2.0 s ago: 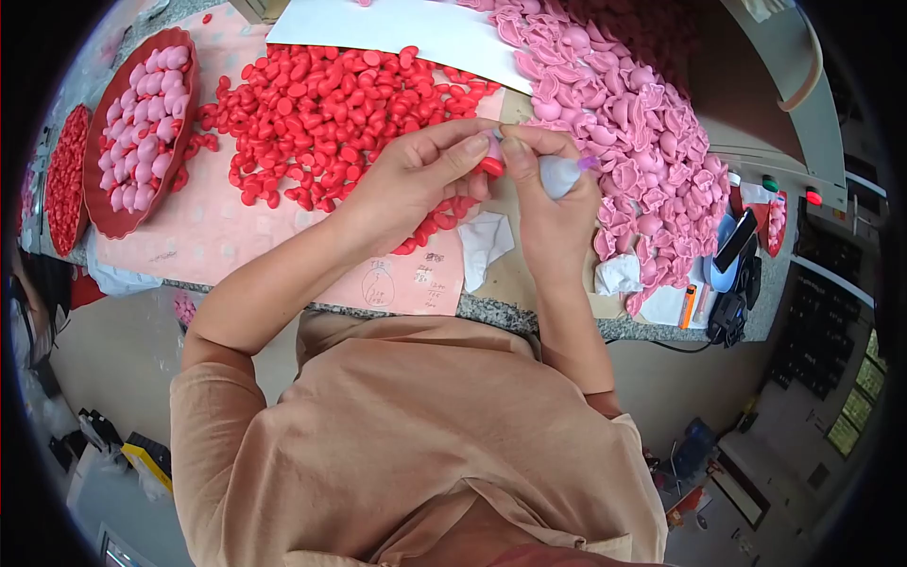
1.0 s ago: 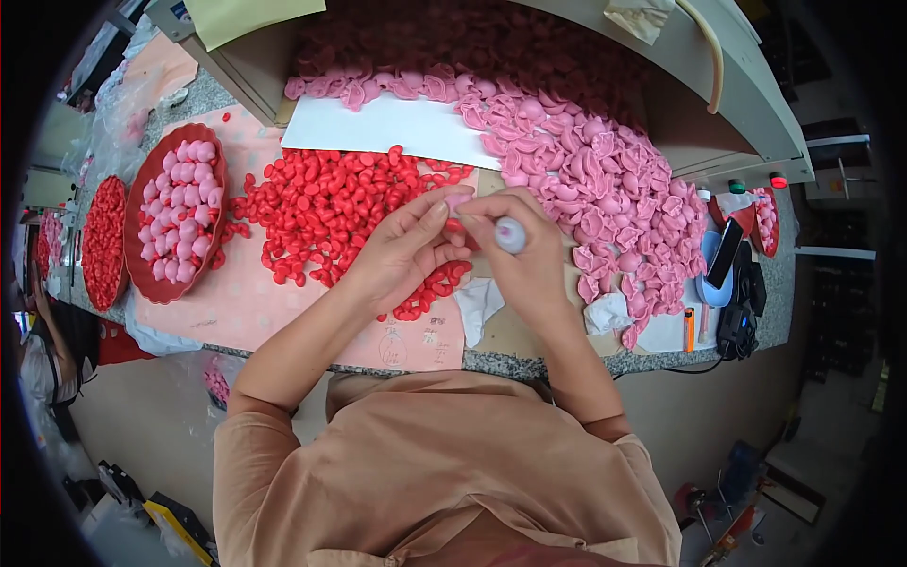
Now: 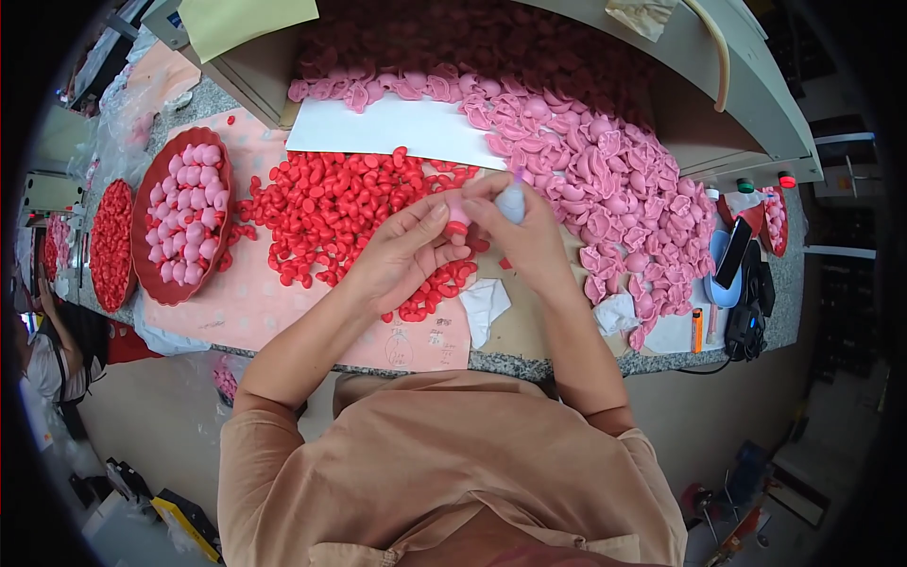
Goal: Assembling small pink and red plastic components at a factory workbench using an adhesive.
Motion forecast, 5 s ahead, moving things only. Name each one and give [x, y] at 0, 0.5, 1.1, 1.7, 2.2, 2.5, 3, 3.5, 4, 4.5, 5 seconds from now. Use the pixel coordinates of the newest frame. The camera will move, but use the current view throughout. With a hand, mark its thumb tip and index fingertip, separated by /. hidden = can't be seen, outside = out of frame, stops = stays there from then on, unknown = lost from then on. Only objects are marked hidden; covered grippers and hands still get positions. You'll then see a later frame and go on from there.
pink plastic toy body with red feet: [456, 215] [465, 205] [478, 211] [460, 227] [454, 227] [461, 227] [473, 216] [473, 207] [467, 202] [463, 205] [469, 210]
glue bottle with purple nozzle: [512, 203] [538, 205] [530, 215] [512, 224] [504, 225] [512, 218] [530, 216] [541, 214] [534, 216] [526, 218] [522, 214]
left hand: [436, 205]/[465, 194] [439, 199]/[468, 182] [458, 209]/[470, 194] [448, 231]/[456, 214] [442, 233]/[450, 216] [449, 230]/[459, 210] [464, 223]/[476, 195] [468, 221]/[474, 185] [457, 210]/[467, 183] [442, 203]/[455, 189] [451, 208]/[463, 198]
right hand: [469, 202]/[469, 198] [497, 211]/[497, 200] [493, 216]/[483, 197] [475, 233]/[468, 215] [468, 232]/[460, 218] [476, 214]/[468, 214] [493, 206]/[483, 205] [506, 204]/[488, 196] [495, 210]/[483, 195] [486, 215]/[477, 194] [487, 214]/[477, 197]

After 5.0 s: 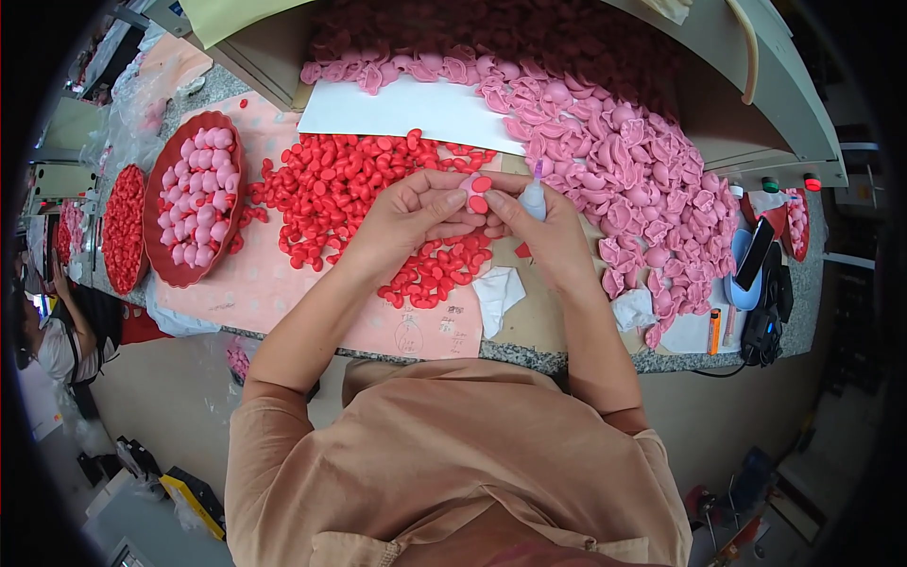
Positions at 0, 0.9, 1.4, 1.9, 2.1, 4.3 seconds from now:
pink plastic toy body with red feet: [476, 193] [471, 192] [469, 199] [466, 201] stops
glue bottle with purple nozzle: [533, 198] [526, 203] [521, 205] [519, 208] stops
left hand: [456, 190]/[469, 180] [454, 200]/[465, 182] [453, 208]/[462, 195] stops
right hand: [495, 197]/[485, 179] [487, 204]/[478, 186] [484, 209]/[476, 196] [482, 213]/[475, 198] stops

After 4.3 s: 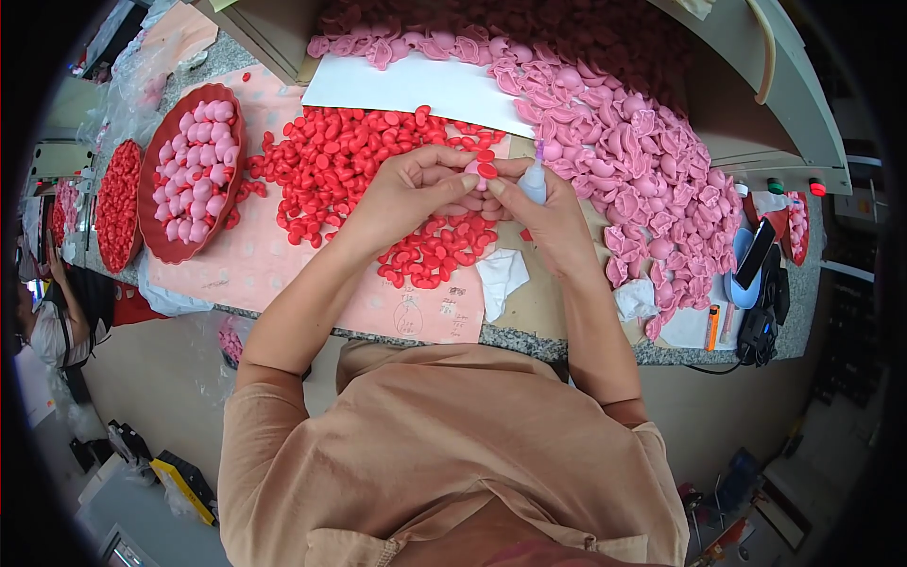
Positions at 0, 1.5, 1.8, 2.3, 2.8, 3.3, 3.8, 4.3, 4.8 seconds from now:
pink plastic toy body with red feet: [480, 172] [483, 167] [482, 166] [499, 160] [507, 161] [499, 157] [500, 153] stops
glue bottle with purple nozzle: [533, 181] [538, 179] [534, 179] [553, 176] [563, 176] [559, 179] stops
left hand: [467, 178]/[476, 164] [470, 177]/[478, 161] [470, 178]/[477, 160] [483, 160]/[494, 164] [493, 162]/[499, 165] [492, 169]/[490, 147] [492, 171]/[490, 138] [488, 176]/[493, 135] [488, 172]/[495, 126]
right hand: [497, 183]/[490, 168] [497, 179]/[489, 166] [496, 178]/[489, 165] [517, 170]/[506, 166] [527, 170]/[518, 154] [521, 174]/[512, 147] [521, 177]/[513, 143] [517, 177]/[510, 146] [514, 184]/[511, 138]

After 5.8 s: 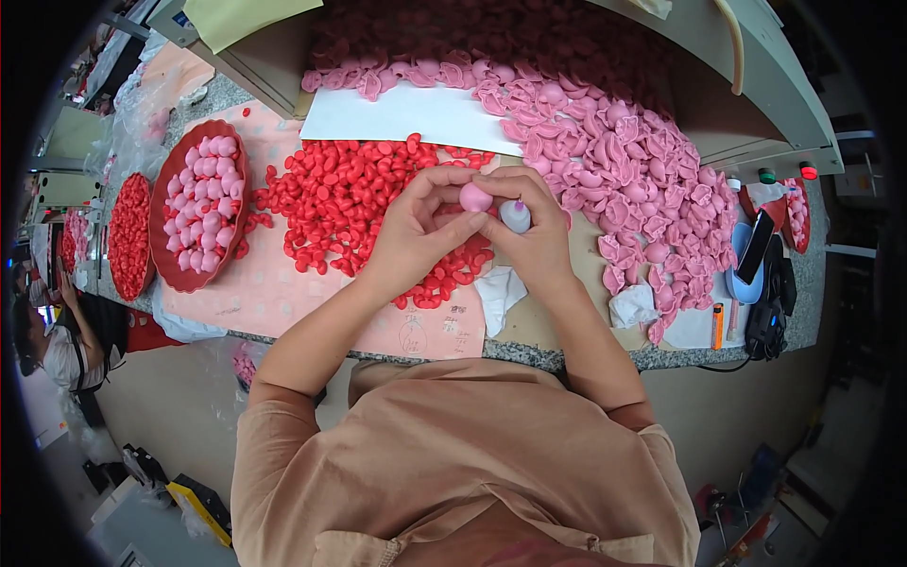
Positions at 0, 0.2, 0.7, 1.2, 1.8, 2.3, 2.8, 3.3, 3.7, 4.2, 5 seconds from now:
pink plastic toy body with red feet: [476, 197] [468, 190] [457, 171] [453, 173] [465, 185] [448, 186] [441, 189] [438, 191] [438, 190] [452, 199] [464, 210]
glue bottle with purple nozzle: [514, 215] [537, 197] [554, 193] [577, 165] [584, 175] [548, 186] [532, 186] [528, 187] [545, 173] [526, 193] [510, 206]
left hand: [475, 221]/[472, 175] [454, 188]/[468, 162] [422, 158]/[458, 146] [445, 185]/[458, 155] [477, 208]/[476, 159] [461, 205]/[465, 163] [453, 209]/[457, 167] [449, 210]/[453, 168] [449, 211]/[454, 167] [460, 219]/[465, 173] [448, 211]/[466, 181]
right hand: [476, 217]/[480, 183] [492, 198]/[484, 177] [509, 181]/[505, 168] [584, 164]/[565, 160] [595, 168]/[585, 171] [549, 178]/[549, 175] [531, 181]/[534, 179] [524, 181]/[527, 179] [542, 174]/[540, 172] [493, 193]/[487, 187] [478, 209]/[469, 201]

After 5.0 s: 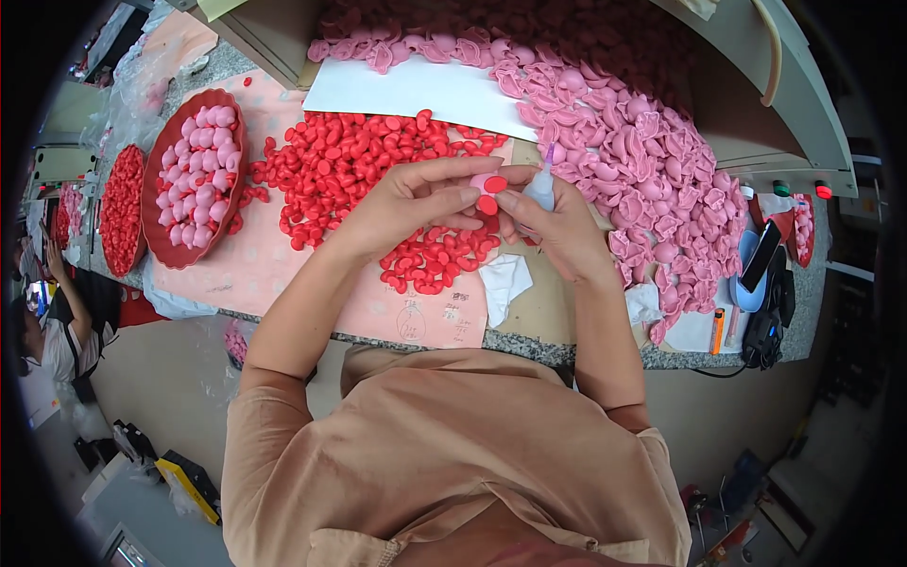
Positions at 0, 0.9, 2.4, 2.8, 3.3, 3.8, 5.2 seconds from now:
pink plastic toy body with red feet: [488, 193] [475, 211] [467, 204] [471, 200] [474, 200] [475, 195] [440, 192]
glue bottle with purple nozzle: [539, 193] [524, 204] [514, 198] [520, 196] [524, 197] [524, 194] [560, 238]
crumpled white tissue: [505, 283] [505, 283] [505, 283] [505, 283] [505, 283] [505, 283] [511, 205]
left hand: [471, 193]/[492, 162] [464, 207]/[495, 195] [452, 198]/[485, 184] [455, 193]/[489, 180] [455, 192]/[490, 177] [456, 187]/[489, 173] [449, 215]/[458, 163]
right hand: [503, 194]/[492, 184] [486, 217]/[475, 198] [478, 210]/[469, 195] [483, 204]/[471, 195] [487, 204]/[475, 194] [487, 197]/[475, 195] [514, 218]/[520, 202]

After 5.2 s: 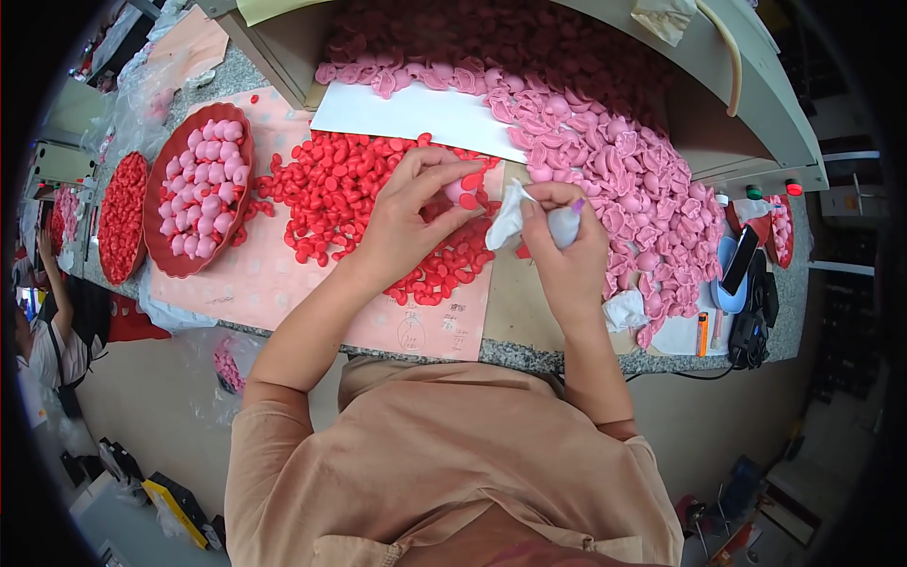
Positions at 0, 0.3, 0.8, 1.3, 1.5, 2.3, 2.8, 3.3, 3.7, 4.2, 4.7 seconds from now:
pink plastic toy body with red feet: [465, 189] [440, 189] [416, 204] [429, 199] [439, 197] [477, 185] [515, 178] [502, 170] [497, 181] [478, 210] [436, 223]
glue bottle with purple nozzle: [563, 225] [488, 214] [444, 231] [472, 224] [459, 224] [530, 192] [556, 179] [572, 187] [576, 270] [539, 223] [475, 254]
crumpled white tissue: [507, 215] [462, 219] [455, 219] [472, 222] [465, 215] [508, 274] [508, 274] [508, 274] [523, 272] [510, 228] [513, 200]
left hand: [471, 209]/[482, 165] [441, 209]/[452, 170] [416, 217]/[426, 188] [429, 216]/[438, 184] [436, 212]/[447, 179] [474, 208]/[486, 159] [502, 170]/[522, 157] [497, 186]/[513, 157] [494, 200]/[503, 159] [476, 227]/[488, 189] [433, 241]/[446, 206]
right hand: [527, 210]/[531, 197] [465, 211]/[467, 193] [437, 230]/[429, 206] [457, 219]/[454, 201] [452, 213]/[448, 195] [495, 190]/[486, 172] [526, 179]/[510, 169] [540, 193]/[528, 184] [547, 262]/[551, 250] [508, 218]/[509, 203] [453, 226]/[451, 217]

